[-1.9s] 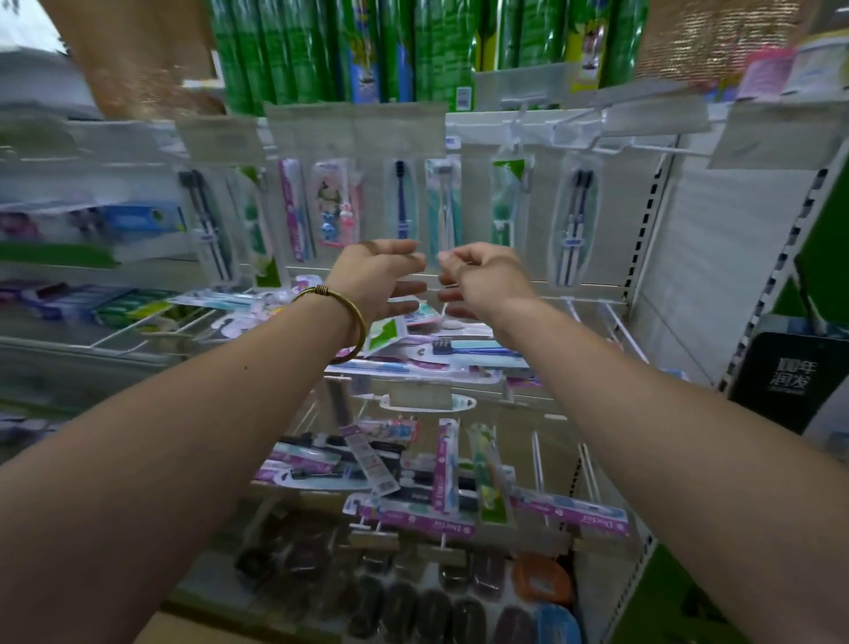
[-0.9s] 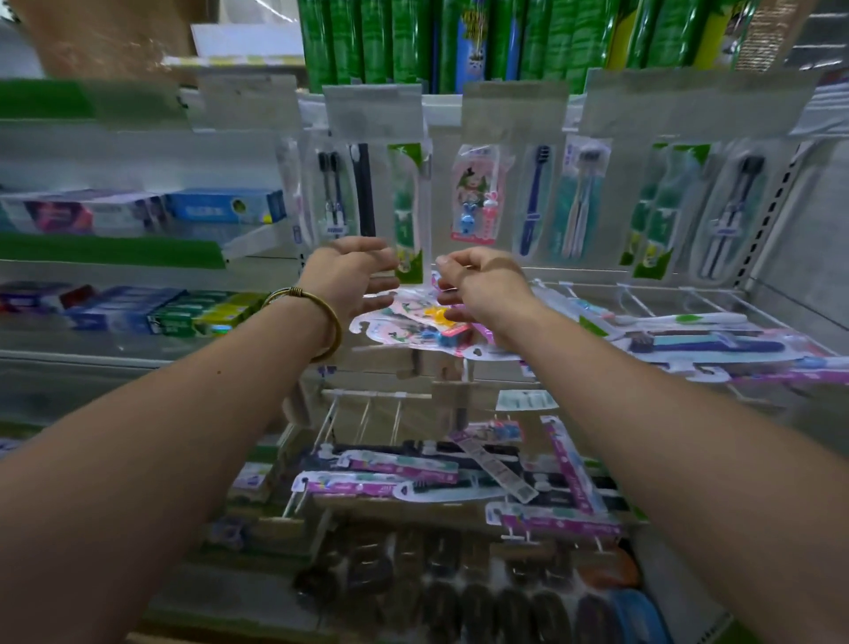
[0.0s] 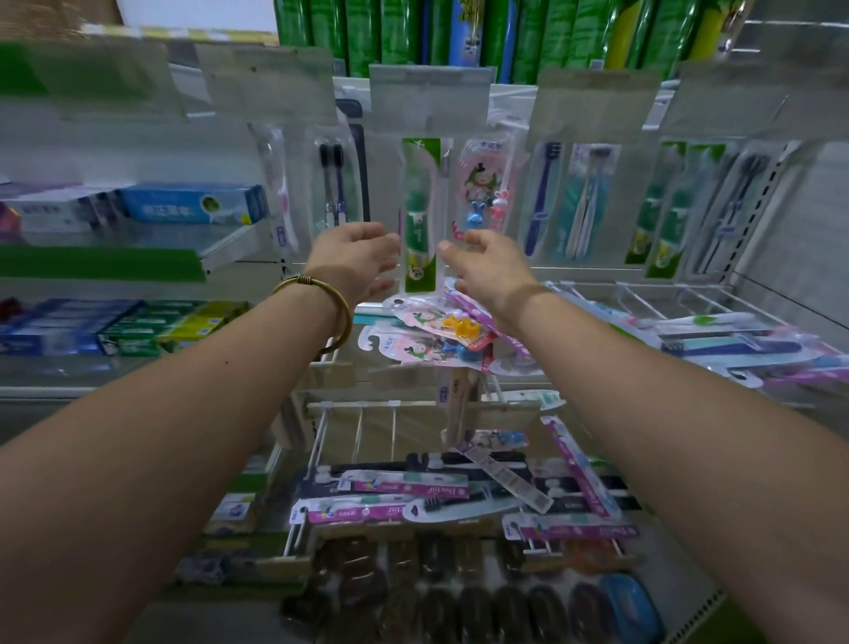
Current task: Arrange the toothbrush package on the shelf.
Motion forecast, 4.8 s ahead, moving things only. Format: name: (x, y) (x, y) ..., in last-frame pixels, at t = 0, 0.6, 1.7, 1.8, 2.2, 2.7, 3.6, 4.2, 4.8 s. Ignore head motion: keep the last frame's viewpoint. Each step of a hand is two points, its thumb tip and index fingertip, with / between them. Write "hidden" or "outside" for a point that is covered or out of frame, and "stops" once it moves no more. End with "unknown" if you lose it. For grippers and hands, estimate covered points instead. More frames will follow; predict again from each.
green toothbrush package: (421, 215) (426, 223) (440, 280) (447, 291) (521, 294) (733, 286) (825, 252) (752, 242) (776, 261)
left hand: (397, 242)/(382, 231) (425, 228)/(412, 220) (436, 311)/(435, 296) (443, 324)/(446, 308) (520, 324)/(520, 306) (737, 317)/(743, 302) (837, 283)/(833, 264) (754, 262)/(754, 250) (778, 290)/(766, 274)
right hand: (438, 238)/(465, 228) (425, 232)/(436, 221) (437, 318)/(436, 288) (444, 327)/(443, 297) (516, 328)/(515, 300) (719, 319)/(723, 295) (817, 281)/(817, 257) (750, 256)/(749, 244) (794, 279)/(785, 264)

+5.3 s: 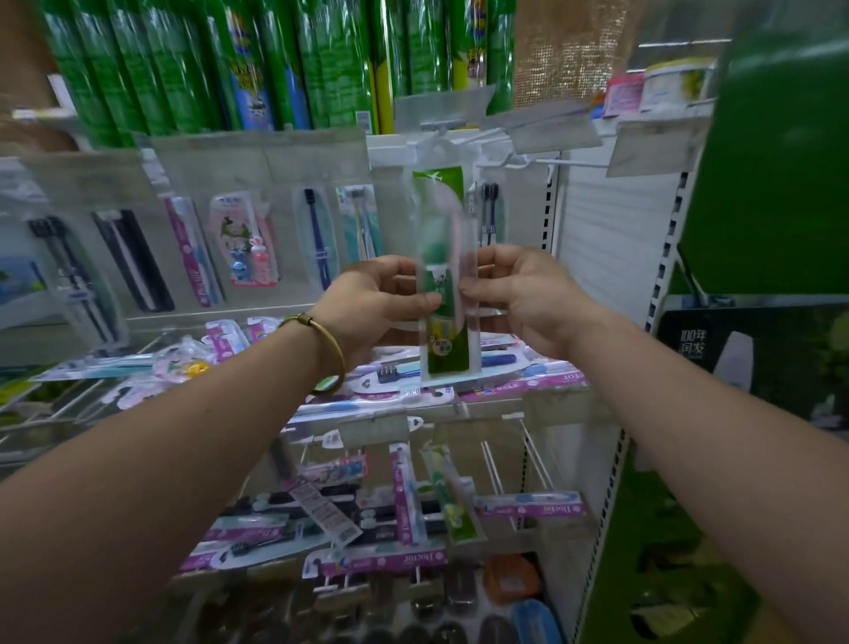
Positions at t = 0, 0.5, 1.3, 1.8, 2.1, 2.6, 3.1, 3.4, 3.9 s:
green toothbrush package: (444, 272) (438, 271) (426, 243) stops
twin dark toothbrush package: (76, 283) (76, 283) (76, 283) (76, 283) (76, 283) (70, 276) outside outside (32, 373)
left hand: (436, 306)/(441, 286) (428, 288)/(428, 279) (267, 297)/(267, 289) (29, 303)/(39, 294) outside/(5, 295) (41, 294)/(54, 283) outside outside outside/(34, 393)
right hand: (457, 286)/(455, 273) (448, 273)/(441, 271) (422, 257)/(429, 257) (194, 283)/(190, 295) (91, 283)/(99, 297) (38, 296)/(108, 275) outside outside (53, 442)/(53, 396)

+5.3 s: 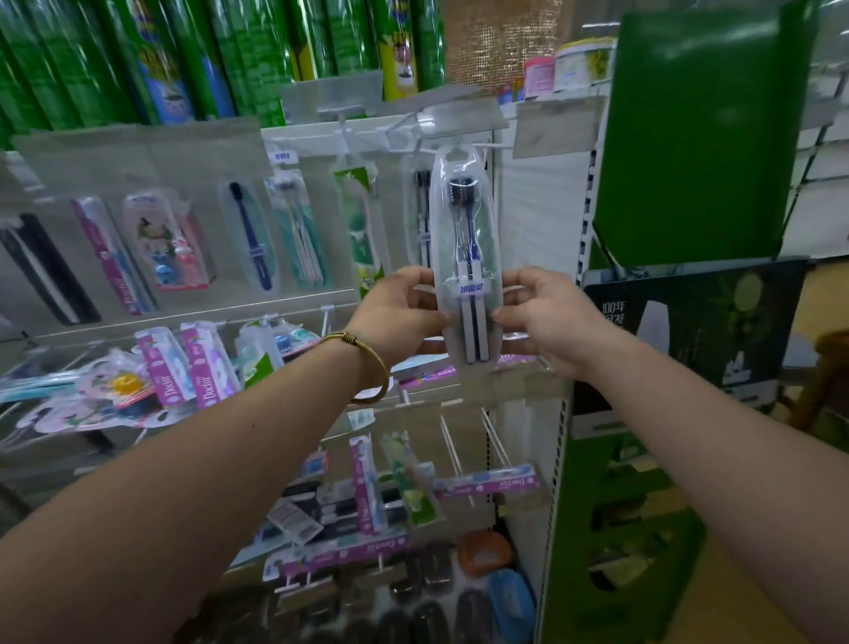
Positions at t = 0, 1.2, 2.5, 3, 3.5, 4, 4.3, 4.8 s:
twin dark toothbrush package: (467, 262) (444, 238) (430, 220) stops
blue toothbrush in oval package: (385, 358) (385, 358) (385, 358) (385, 358) (383, 355) (375, 280) (344, 291) (308, 311)
left hand: (448, 322)/(454, 293) (430, 287)/(436, 264) (377, 287)/(379, 270) (345, 317)/(343, 302) (306, 304)/(304, 292) (306, 273)/(312, 295) (353, 289)/(353, 289) (325, 322)/(315, 306)
right hand: (493, 316)/(479, 290) (465, 282)/(454, 264) (455, 275)/(452, 273) (386, 356)/(380, 326) (404, 359)/(388, 331) (381, 297)/(385, 267) (338, 305)/(355, 274) (396, 328)/(399, 306)

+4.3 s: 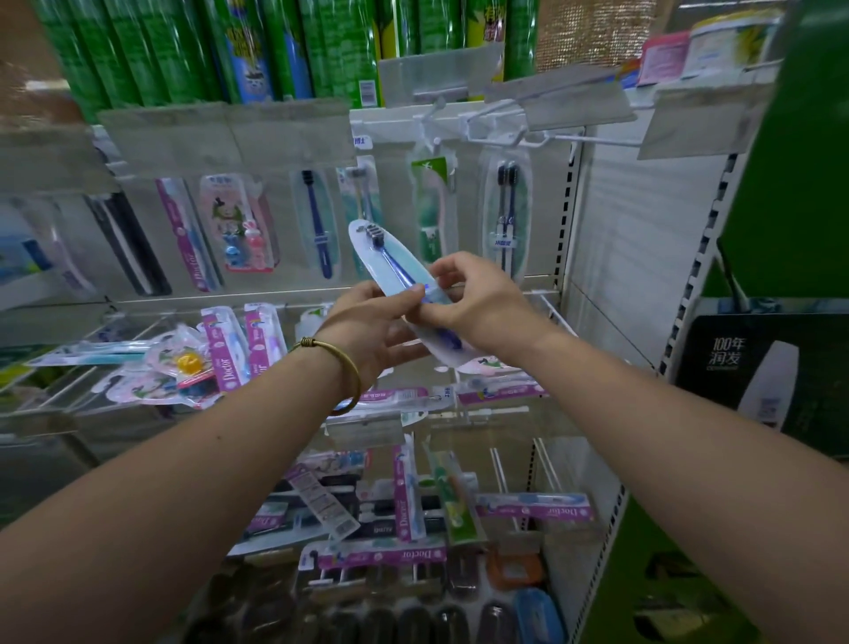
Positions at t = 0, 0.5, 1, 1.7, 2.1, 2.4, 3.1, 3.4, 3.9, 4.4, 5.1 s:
blue toothbrush in oval package: (411, 292) (370, 311) (369, 314) (358, 303) (362, 299) (357, 302) (264, 309) (205, 318) (136, 333) (66, 342) outside
white-and-green toothbrush in clear package: (440, 341) (440, 341) (439, 342) (471, 314) (469, 289) (439, 292) (325, 308) (274, 310) (160, 346) (39, 358) outside
left hand: (423, 293)/(422, 292) (389, 325)/(379, 305) (384, 341)/(379, 304) (379, 325)/(366, 290) (385, 322)/(371, 297) (378, 327)/(365, 299) (257, 359)/(250, 328) (172, 381)/(158, 352) (29, 410)/(50, 366) outside outside
right hand: (406, 310)/(426, 276) (462, 338)/(465, 312) (466, 356)/(454, 337) (501, 327)/(492, 306) (473, 319)/(485, 291) (453, 301)/(451, 290) (332, 357)/(332, 328) (266, 375)/(274, 345) (131, 409)/(162, 373) (23, 423)/(41, 390) outside

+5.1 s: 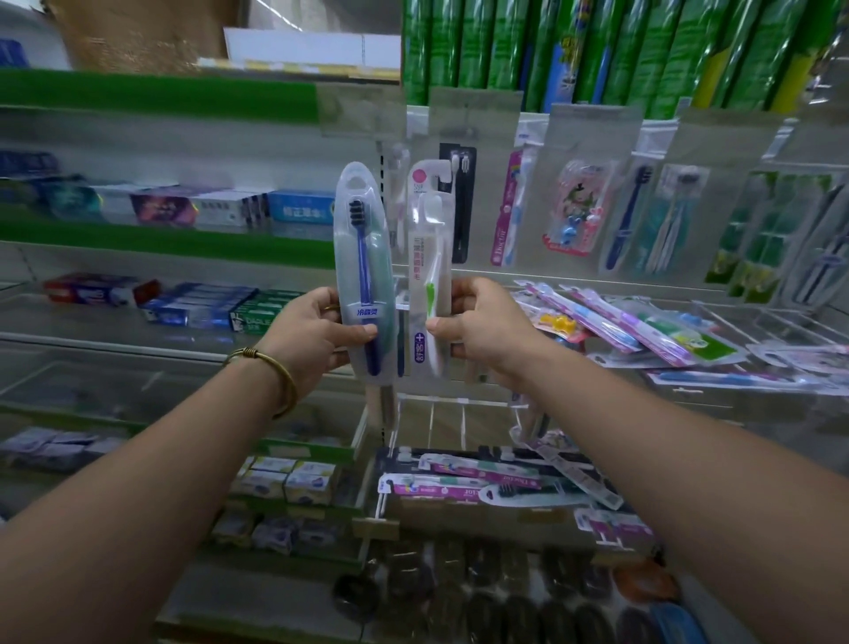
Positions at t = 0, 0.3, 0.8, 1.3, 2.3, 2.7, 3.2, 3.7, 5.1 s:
blue toothbrush in oval package: (365, 274) (331, 255) (321, 249) (324, 254) (361, 222) (356, 222) (354, 233) (404, 256) (743, 272)
white-and-green toothbrush in clear package: (428, 270) (383, 253) (367, 232) (375, 225) (401, 208) stops
left hand: (373, 334)/(372, 305) (343, 316)/(340, 287) (333, 311)/(332, 280) (332, 308)/(330, 281) (368, 261)/(365, 245) (364, 259)/(362, 242) (360, 276)/(359, 257) (406, 304)/(404, 279) (719, 325)/(719, 300)
right hand: (422, 325)/(433, 299) (378, 311)/(391, 282) (357, 275)/(373, 248) (363, 264)/(378, 244) (392, 228)/(401, 214) (390, 225)/(393, 220) (402, 226)/(402, 240) (409, 291)/(408, 286) (737, 320)/(745, 295)

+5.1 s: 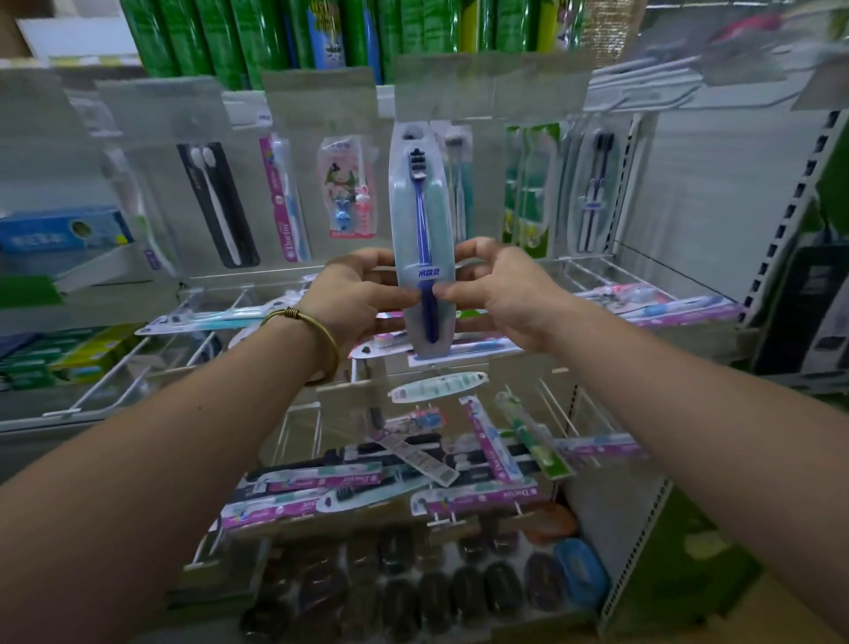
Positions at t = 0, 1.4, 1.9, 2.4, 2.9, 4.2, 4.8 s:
blue toothbrush in oval package: (423, 242) (424, 210) (419, 197) (413, 194) stops
left hand: (417, 301)/(419, 273) (416, 250)/(411, 220) (419, 231)/(417, 200) (407, 236)/(395, 212) (398, 243)/(392, 225) (260, 233)/(267, 242) (139, 262)/(153, 272)
right hand: (433, 293)/(441, 264) (439, 241)/(440, 215) (431, 224)/(431, 200) (426, 216)/(434, 201) (436, 224)/(440, 223) (350, 255)/(353, 267) (283, 283)/(293, 296)

